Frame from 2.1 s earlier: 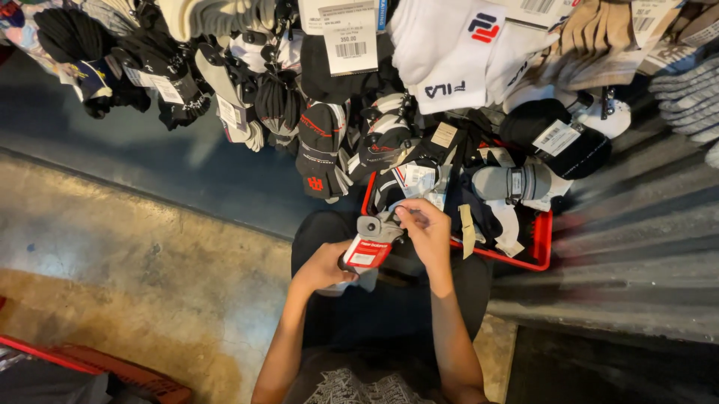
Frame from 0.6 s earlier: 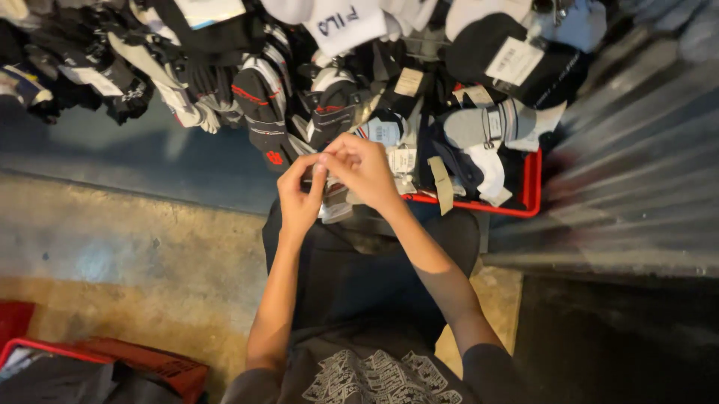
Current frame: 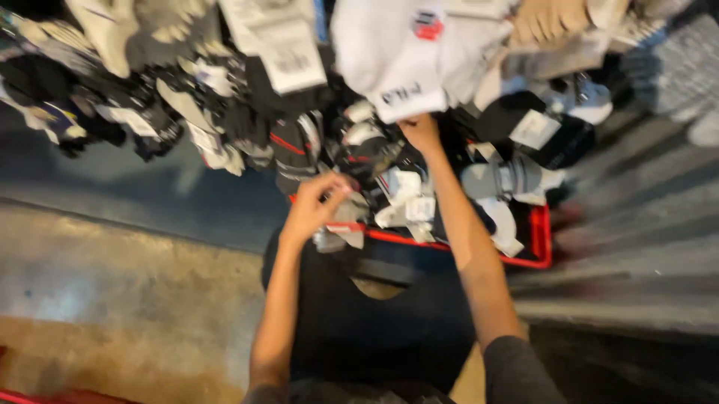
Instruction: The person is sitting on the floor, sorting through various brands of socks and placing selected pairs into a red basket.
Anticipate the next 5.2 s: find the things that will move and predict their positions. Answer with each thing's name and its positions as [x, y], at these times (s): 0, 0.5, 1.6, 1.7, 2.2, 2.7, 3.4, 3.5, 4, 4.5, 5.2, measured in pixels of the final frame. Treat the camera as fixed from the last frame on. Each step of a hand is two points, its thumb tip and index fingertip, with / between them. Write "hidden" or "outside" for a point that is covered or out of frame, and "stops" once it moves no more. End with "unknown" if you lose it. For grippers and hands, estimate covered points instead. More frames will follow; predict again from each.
grey New Balance sock pack with red label: [344, 220] [348, 216] [346, 202] [343, 203] [344, 207] [344, 198] [334, 204] [333, 208] [345, 207] stops
bunch of black and white socks with red lettering: [365, 140] [382, 139] [365, 124] [365, 123] [362, 130] [335, 114] [317, 119] [326, 127] [352, 122] [345, 121] [346, 108]
left hand: [348, 189]/[345, 188] [354, 195]/[354, 192] [367, 157]/[361, 159] [367, 158]/[361, 161] [371, 164]/[362, 166] [365, 158]/[360, 158] [353, 159]/[352, 157] [356, 160]/[355, 158] [363, 157]/[361, 157] [363, 150]/[363, 151] [366, 149]/[367, 149]
right hand: [399, 120]/[399, 112] [405, 111]/[397, 106] [409, 104]/[412, 100] [419, 104]/[422, 101] [476, 79]/[469, 94] [459, 41]/[451, 57] [387, 59]/[384, 62] [376, 69]/[373, 70] [418, 104]/[414, 98] [406, 108]/[407, 99] [414, 65]/[419, 54]

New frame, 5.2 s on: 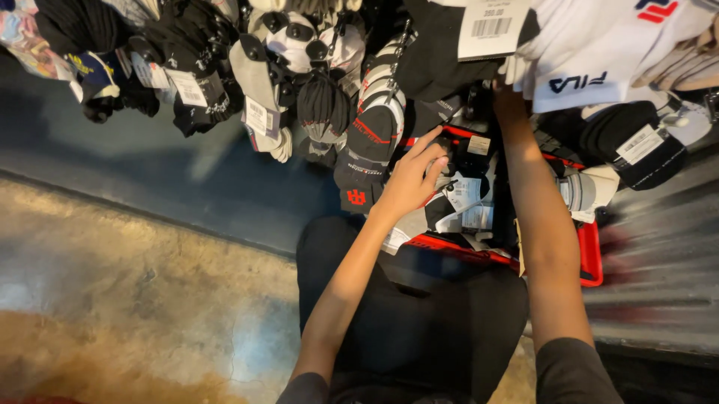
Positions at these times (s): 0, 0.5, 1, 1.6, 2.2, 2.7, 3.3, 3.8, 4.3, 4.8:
grey New Balance sock pack with red label: [411, 218] [415, 211] [418, 196] [459, 222] [468, 206] [434, 175] [428, 172] [434, 155] [425, 142] [416, 136]
bunch of black and white socks with red lettering: [438, 114] [441, 116] [452, 121] [452, 121] [452, 121] [452, 121] [452, 121] [452, 121] hidden hidden
left hand: [444, 160]/[442, 160] [447, 164]/[444, 162] [445, 143]/[444, 134] [453, 256]/[457, 214] [465, 241]/[465, 216] [426, 206]/[418, 191] [420, 191]/[408, 180] [424, 186]/[413, 152] [437, 155]/[427, 131] [418, 155]/[409, 133]
right hand: [489, 81]/[494, 69] [475, 84]/[476, 82] [450, 149]/[452, 135] [507, 181]/[505, 178] [509, 157]/[503, 152] [479, 117]/[477, 115] [490, 134]/[488, 125] [481, 108]/[489, 99] [477, 75]/[473, 65] [474, 74]/[472, 65]

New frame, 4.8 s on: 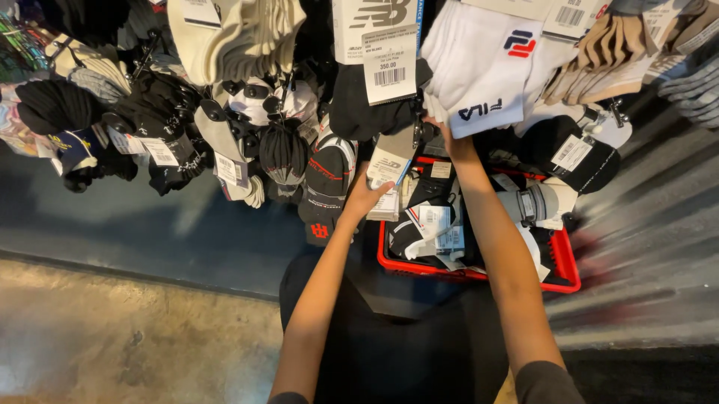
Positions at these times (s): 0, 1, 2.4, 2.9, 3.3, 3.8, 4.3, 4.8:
navy socks with beige label: [498, 248] [498, 248] [498, 248] [495, 240] [514, 240] [537, 238] [542, 204] [578, 208]
black, grey and white Fila sock pack: [407, 231] [440, 225] [474, 195] [477, 206] stops
left hand: [392, 183]/[382, 164] [388, 180]/[363, 170] [388, 184]/[366, 172] [458, 260]/[443, 233] [462, 275]/[453, 252] [459, 276]/[457, 254] [455, 283]/[452, 255] [424, 250]/[412, 218]
right hand: [436, 103]/[433, 95] [415, 246]/[432, 214] [458, 217]/[489, 193] [474, 252]/[495, 248] [513, 256]/[506, 253] [517, 250]/[515, 249] [482, 233]/[494, 214] [486, 247]/[503, 243]

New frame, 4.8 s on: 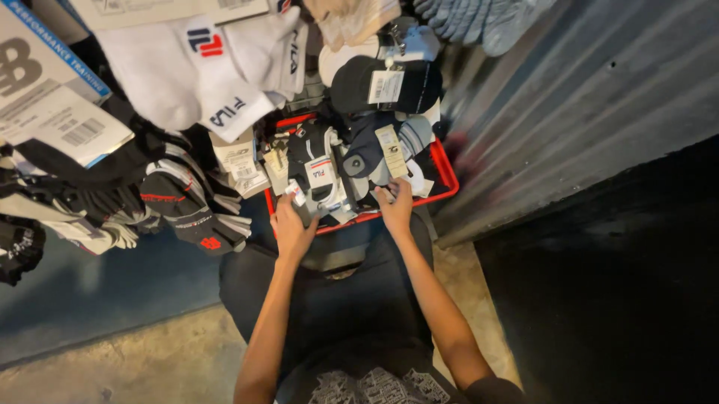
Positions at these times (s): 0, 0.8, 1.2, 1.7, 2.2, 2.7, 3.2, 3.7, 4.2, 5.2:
grey striped no-show sock pack: [410, 140] [410, 140] [389, 166] [387, 185] [367, 191] [390, 177] [390, 90] [386, 91] [381, 99] [381, 99]
black, grey and white Fila sock pack: [317, 171] [317, 171] [317, 171] [317, 171] [317, 171] [317, 171] [317, 171] [317, 171] [317, 171] [321, 189]
left hand: [319, 217]/[293, 193] [317, 214]/[297, 202] [318, 213]/[299, 204] [319, 213]/[301, 204] [374, 210]/[370, 188] [387, 156]/[387, 152] [383, 52]/[380, 49] [380, 51]/[374, 50] [317, 151]/[299, 137] [331, 223]/[323, 212]
right hand: [376, 189]/[391, 179] [409, 163]/[412, 162] [401, 182]/[398, 180] [405, 186]/[406, 177] [385, 205]/[382, 200] [402, 146]/[403, 141] [405, 45]/[409, 37] [395, 38]/[401, 29] [423, 112]/[426, 112] [332, 203]/[347, 189]

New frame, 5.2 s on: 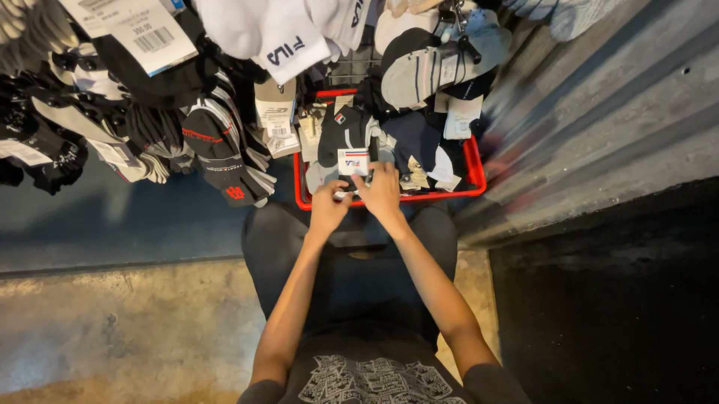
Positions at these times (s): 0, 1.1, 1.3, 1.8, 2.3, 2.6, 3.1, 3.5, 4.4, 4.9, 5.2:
black, grey and white Fila sock pack: [351, 157] [342, 217] [338, 218] [335, 219] [348, 240] [365, 217] [347, 161] [338, 155] stops
white ankle socks: [443, 169] [443, 169] [443, 169] [443, 169] [443, 169] [443, 169] [443, 169] [438, 155] [353, 222] [402, 186] [444, 156]
left hand: [351, 195]/[345, 184] [339, 207]/[346, 207] [331, 205]/[341, 205] [351, 241]/[339, 203] [356, 259]/[349, 228] [354, 243]/[352, 214] [338, 181]/[311, 151] [336, 180]/[308, 152] [361, 243]/[353, 217] [384, 221]/[379, 195] [381, 205]/[377, 188]
right hand: [356, 176]/[372, 165] [355, 216]/[353, 201] [343, 222]/[345, 210] [337, 212]/[339, 207] [360, 210]/[354, 203] [399, 171]/[395, 163] [444, 141]/[449, 142] [457, 131]/[453, 135] [383, 212]/[386, 207] [413, 196]/[415, 185] [456, 133]/[472, 121]

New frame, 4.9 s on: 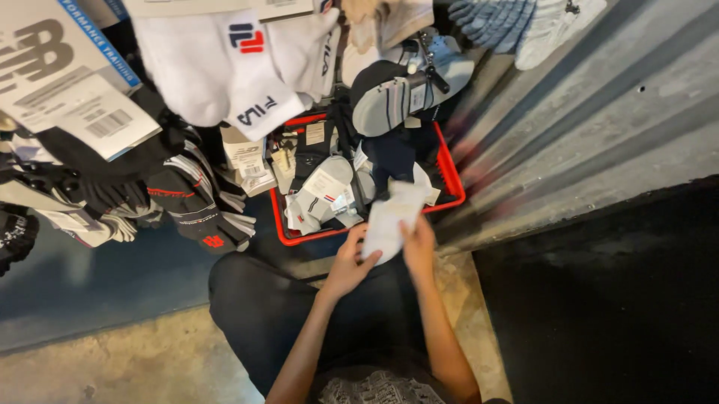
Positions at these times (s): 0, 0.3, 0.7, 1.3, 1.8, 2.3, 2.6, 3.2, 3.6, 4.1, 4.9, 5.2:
white ankle socks: [392, 221] [429, 183] [427, 191] stops
black socks with white tag: hidden hidden hidden [416, 160] [432, 143] [415, 128] [417, 129] [435, 141] [429, 237] [345, 225] [329, 237] [393, 188]
black socks with two white tags: hidden hidden hidden hidden hidden hidden hidden hidden hidden [310, 238] [283, 255] [305, 237]
left hand: [377, 252]/[369, 227] [372, 237]/[366, 220] [375, 218]/[368, 210] [377, 215]/[369, 209] [375, 214]/[368, 208] [366, 215]/[358, 208] [366, 216]/[357, 209] [374, 213]/[365, 205] [364, 219]/[361, 208] [310, 237]/[312, 222] [279, 244]/[270, 233] [288, 219]/[291, 212]
right hand: [402, 222]/[403, 210] [437, 153]/[450, 141] [410, 140]/[425, 144] [429, 173]/[427, 159] [434, 143]/[446, 140] [403, 134]/[417, 120] [401, 134]/[408, 131] [428, 140]/[440, 122] [437, 219]/[450, 196] [346, 207]/[344, 197] [336, 206]/[332, 198] [394, 158]/[400, 155]

